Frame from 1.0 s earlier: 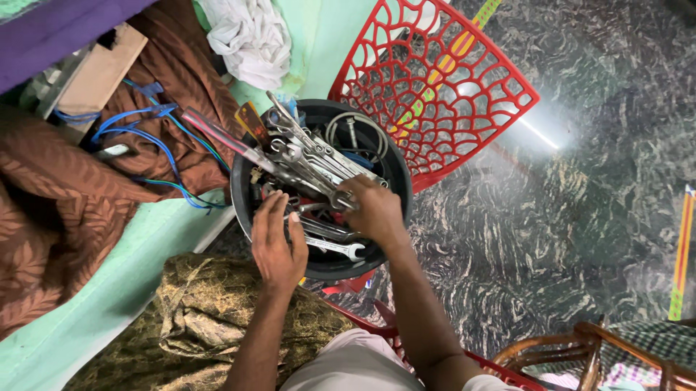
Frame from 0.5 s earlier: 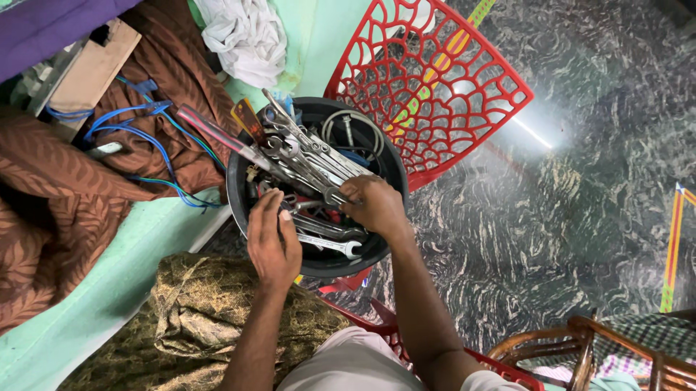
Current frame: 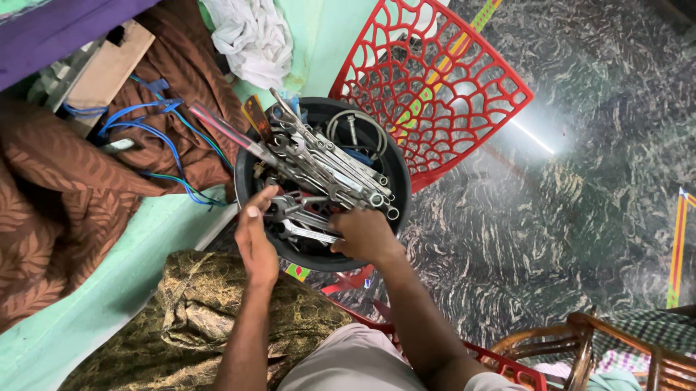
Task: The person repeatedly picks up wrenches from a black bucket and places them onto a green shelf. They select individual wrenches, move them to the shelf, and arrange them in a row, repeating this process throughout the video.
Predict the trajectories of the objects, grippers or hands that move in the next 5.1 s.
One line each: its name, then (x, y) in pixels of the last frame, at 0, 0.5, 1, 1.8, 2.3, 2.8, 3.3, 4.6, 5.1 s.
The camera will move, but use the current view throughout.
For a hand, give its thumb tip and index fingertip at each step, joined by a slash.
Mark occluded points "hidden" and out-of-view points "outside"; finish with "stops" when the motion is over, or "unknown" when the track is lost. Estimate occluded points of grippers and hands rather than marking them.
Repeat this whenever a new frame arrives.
silver double open-ended wrench: (320, 236) (324, 233) (338, 225) (218, 271) (30, 339) outside outside outside outside
left hand: (250, 208)/(269, 190) (266, 217)/(269, 204) (283, 229)/(272, 206) (171, 248)/(146, 219) outside unknown
right hand: (332, 251)/(329, 227) (343, 244)/(336, 232) (367, 234)/(358, 224) (246, 285)/(231, 269) (105, 335)/(73, 306) outside outside outside outside

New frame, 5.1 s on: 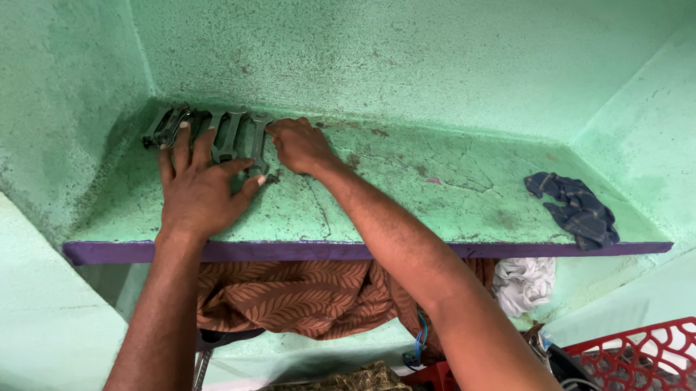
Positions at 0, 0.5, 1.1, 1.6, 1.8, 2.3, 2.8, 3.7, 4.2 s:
left hand: (262, 183)/(248, 165) (264, 183)/(248, 163) (271, 181)/(239, 142) (274, 201)/(255, 180) (293, 232)/(286, 222) (411, 323)/(407, 298) outside/(505, 377) (496, 389)/(499, 373) outside/(500, 375)
right hand: (275, 139)/(269, 128) (276, 140)/(266, 127) (274, 147)/(277, 133) (300, 197)/(305, 179) (332, 232)/(332, 210) (446, 344)/(440, 314) outside outside/(541, 389) outside/(542, 389)

